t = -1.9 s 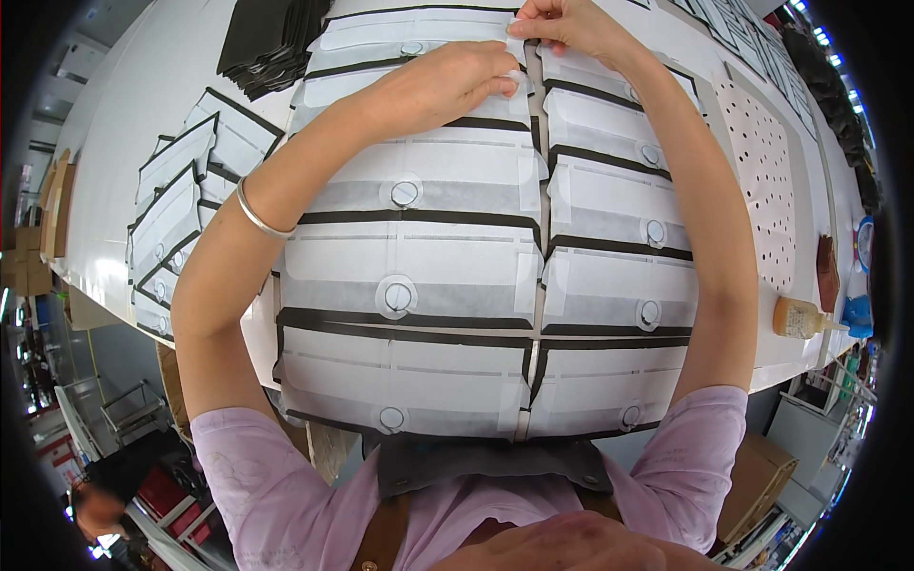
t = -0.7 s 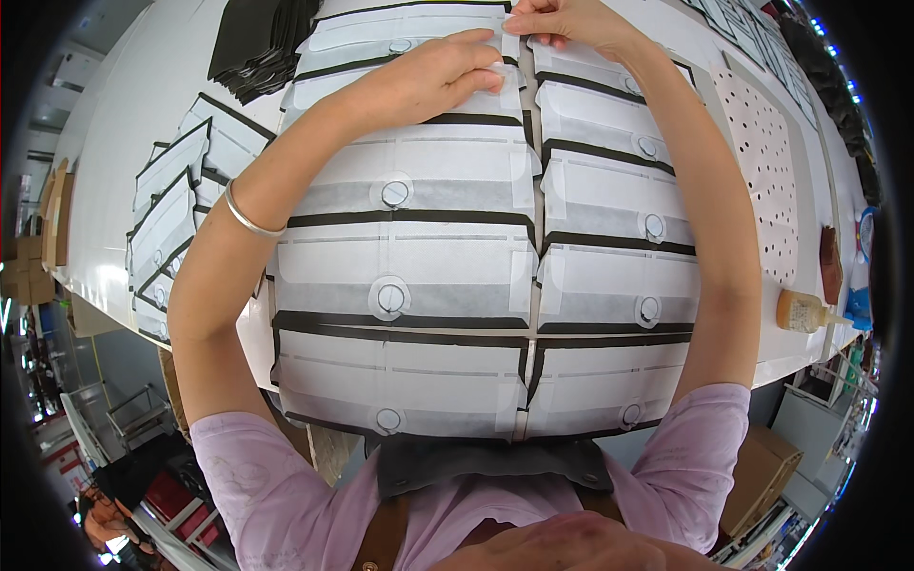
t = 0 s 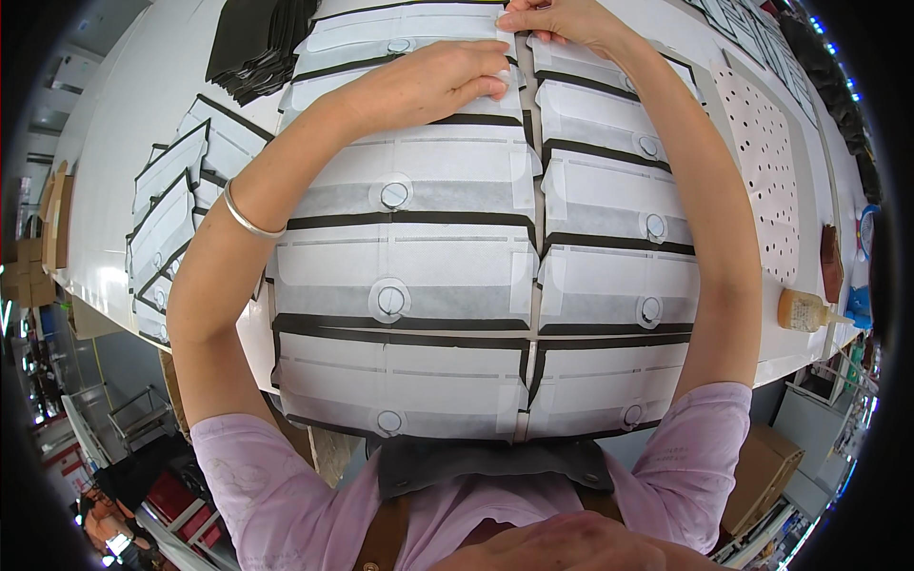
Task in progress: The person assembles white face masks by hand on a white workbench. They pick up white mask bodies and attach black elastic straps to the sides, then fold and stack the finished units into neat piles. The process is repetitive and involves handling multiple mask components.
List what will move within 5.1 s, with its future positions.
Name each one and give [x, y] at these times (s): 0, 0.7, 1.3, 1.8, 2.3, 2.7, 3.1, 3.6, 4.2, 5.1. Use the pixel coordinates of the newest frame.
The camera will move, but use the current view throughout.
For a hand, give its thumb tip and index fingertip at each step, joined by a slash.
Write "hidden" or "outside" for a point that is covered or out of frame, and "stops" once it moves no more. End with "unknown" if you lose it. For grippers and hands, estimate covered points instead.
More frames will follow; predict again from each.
bunch of white fabric strips: [501, 76] [499, 76] [301, 219] [285, 361] [301, 428] [293, 424] [327, 434] [347, 421] hidden hidden
white fabric strip: hidden hidden hidden [280, 386] [297, 442] [292, 437] [289, 400] [285, 395] [282, 401] [280, 401]
left hand: [505, 86]/[482, 86] [501, 83]/[484, 89] [334, 215]/[326, 230] [317, 372]/[308, 369] [318, 429]/[323, 426] [306, 425]/[317, 425] [326, 441]/[306, 438] [337, 426]/[316, 426] [321, 421]/[306, 419] [327, 422]/[312, 420]
right hand: [500, 24]/[510, 31] [537, 55]/[513, 37] [524, 59]/[493, 37] [296, 378]/[311, 365] [316, 417]/[326, 412] [314, 406]/[328, 401] [305, 370]/[324, 356] [312, 361]/[308, 344] [350, 364]/[309, 357] [343, 369]/[311, 357]

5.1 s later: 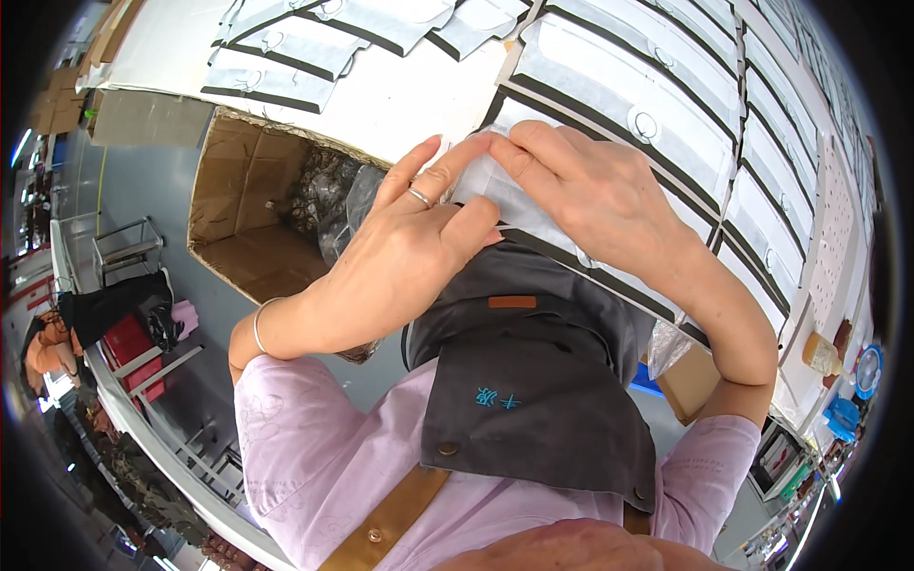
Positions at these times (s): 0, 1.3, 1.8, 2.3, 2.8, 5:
bunch of white fabric strips: hidden [448, 117] [393, 110] [445, 102] [501, 274] [717, 260]
left hand: [482, 236]/[471, 222] [462, 130]/[460, 117] [432, 111]/[417, 105] [474, 111]/[461, 105] [467, 266]/[473, 254] [718, 279]/[706, 261]
right hand: [536, 177]/[515, 143] [536, 178]/[514, 144] [545, 182]/[508, 154] [571, 134]/[535, 104] [563, 206]/[503, 173] unknown

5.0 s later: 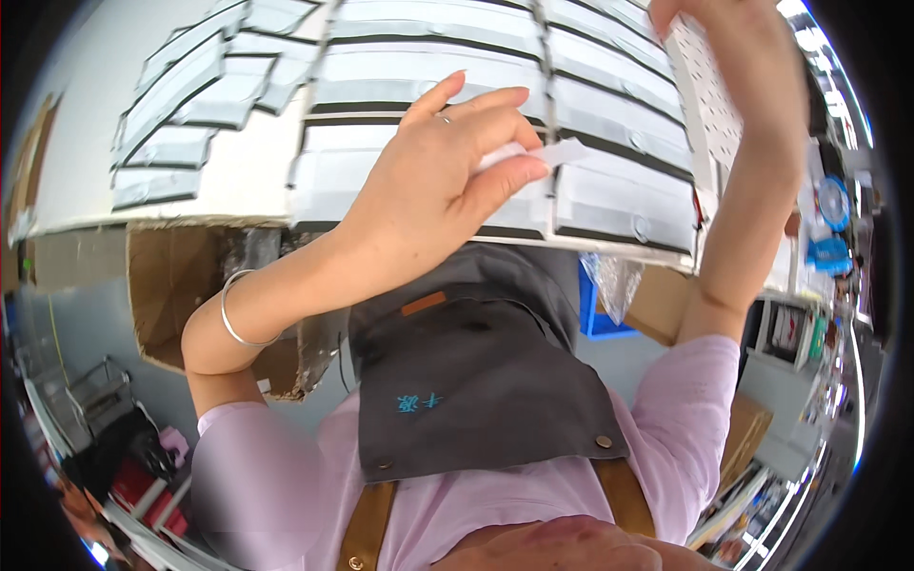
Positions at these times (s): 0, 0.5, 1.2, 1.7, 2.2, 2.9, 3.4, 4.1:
bunch of white fabric strips: [526, 156] [241, 134] hidden hidden hidden [302, 54] stops
white fabric strip: hidden [331, 104] [338, 85] [333, 79] [330, 83] hidden hidden hidden
left hand: [533, 170]/[519, 163] [264, 121]/[272, 112] [278, 145]/[285, 117] [309, 129]/[322, 93] [304, 124]/[330, 91] [316, 62]/[302, 11] [315, 54]/[330, 64] [311, 51]/[324, 49]
right hand: outside [344, 83]/[364, 87] [338, 71]/[354, 66] [333, 69]/[349, 66] [374, 66]/[345, 60] [312, 54]/[314, 53] [318, 39]/[320, 34] [323, 47]/[322, 29]

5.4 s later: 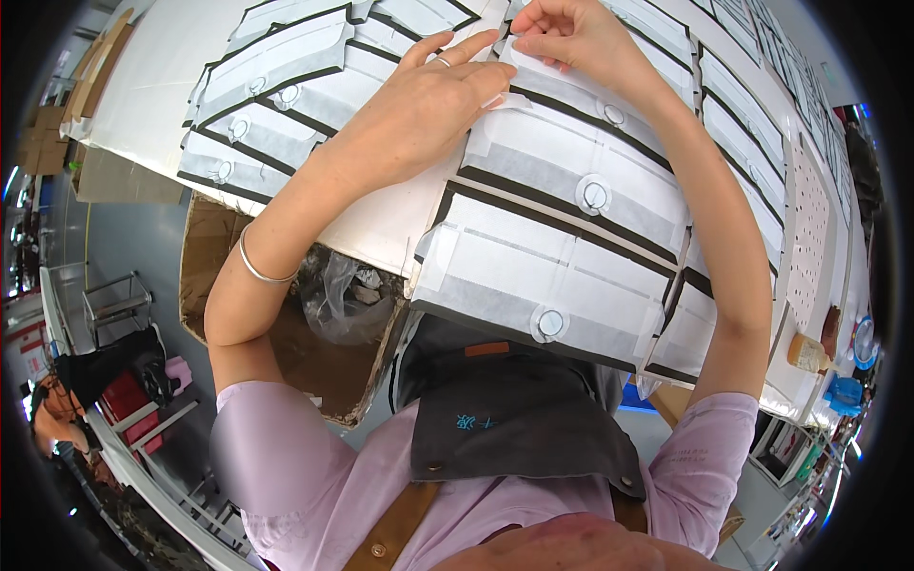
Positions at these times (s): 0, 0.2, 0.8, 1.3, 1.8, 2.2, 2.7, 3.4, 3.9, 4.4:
bunch of white fabric strips: [501, 103] [500, 104] [490, 74] [482, 49] [449, 19] [484, 26] outside [510, 46] [504, 19] outside
white fabric strip: hidden hidden hidden hidden hidden [512, 20] [536, 31] [516, 9] [517, 8] hidden
left hand: [483, 97]/[501, 81] [483, 99]/[499, 85] [498, 78]/[505, 59] [481, 52]/[470, 42] [463, 24]/[462, 50] [509, 31]/[497, 50] outside/[443, 16] [492, 33]/[512, 17] [475, 40]/[505, 33] outside/[473, 9]
right hand: [519, 41]/[519, 39] [534, 43]/[529, 40] [563, 64]/[519, 49] [561, 60]/[511, 42] [563, 65]/[509, 49] [520, 27]/[523, 32] [548, 13]/[555, 21] outside/[531, 3] [542, 7]/outside outside

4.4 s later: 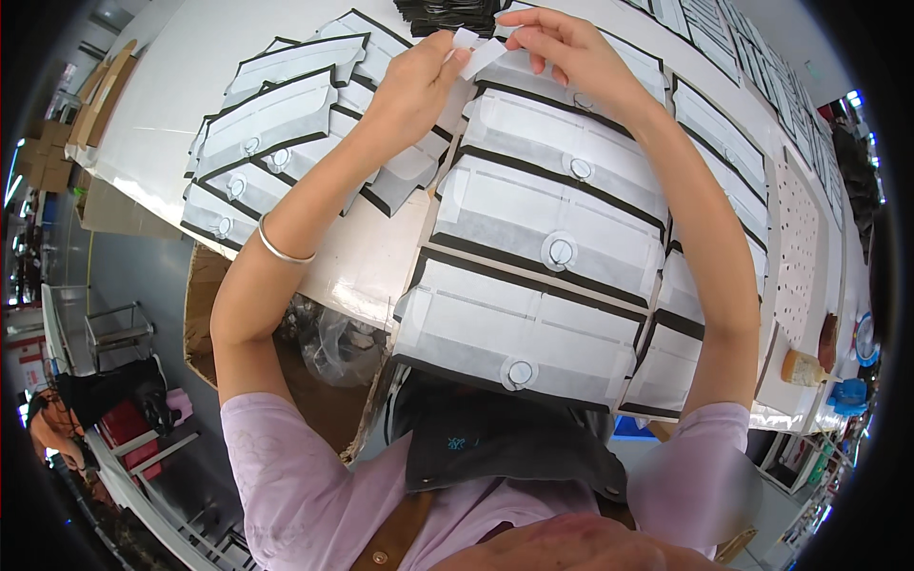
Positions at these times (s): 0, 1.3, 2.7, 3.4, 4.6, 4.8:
bunch of white fabric strips: [470, 50] [494, 45] hidden [457, 50] [655, 372] [673, 400]
white fabric strip: [488, 53] [508, 20] [504, 22] [502, 24] hidden hidden
white fabric strip: hidden hidden hidden hidden [682, 384] [692, 418]
left hand: [467, 54]/[448, 68] [493, 46]/[505, 31] [485, 47]/[497, 31] [446, 47]/[457, 30] [672, 388]/[661, 383] [676, 409]/[671, 409]
right hand: [516, 42]/[499, 34] [511, 25]/[525, 32] [540, 30]/[514, 19] [546, 40]/[506, 29] [687, 392]/[688, 378] [697, 418]/[702, 415]

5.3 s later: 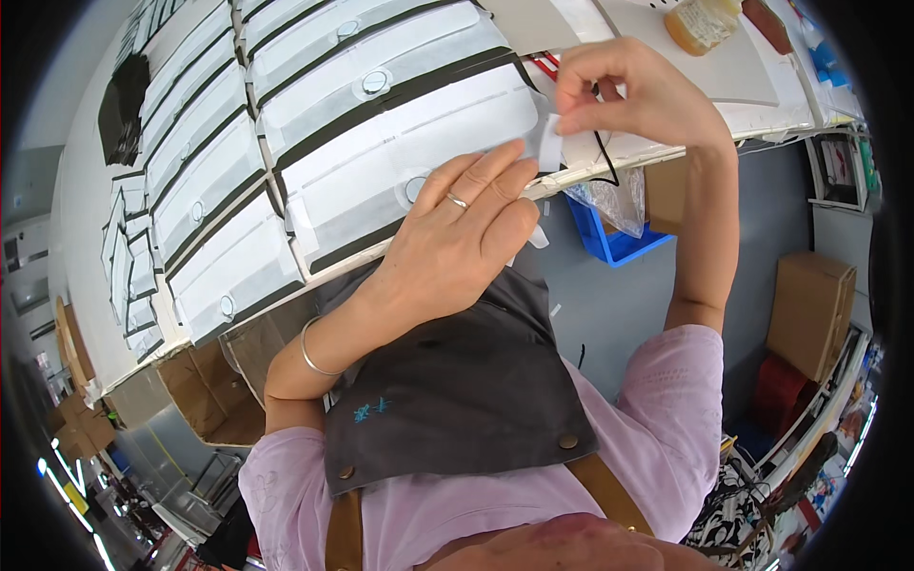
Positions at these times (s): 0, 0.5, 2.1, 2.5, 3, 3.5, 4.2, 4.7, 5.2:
bunch of white fabric strips: [537, 236] [544, 221] [526, 223] [456, 208] hidden hidden hidden hidden hidden
white fabric strip: [550, 144] [536, 126] [527, 147] stops
white fabric strip: hidden hidden hidden hidden [523, 107] [486, 27] [487, 31] stops
left hand: [505, 225]/[517, 214] [515, 210]/[517, 208] [486, 220]/[497, 206] [463, 190]/[470, 190] [453, 134]/[477, 107] [432, 64]/[480, 34] [426, 66]/[488, 35] [420, 44]/[476, 19] [417, 44]/[472, 12]
right hand: [565, 132]/[582, 119] [540, 110]/[553, 102] [564, 153]/[527, 122] [576, 129]/[553, 95] [534, 90]/[536, 89] [484, 16]/[491, 15] [484, 18]/[489, 15] [512, 1]/outside [546, 37]/[502, 19]

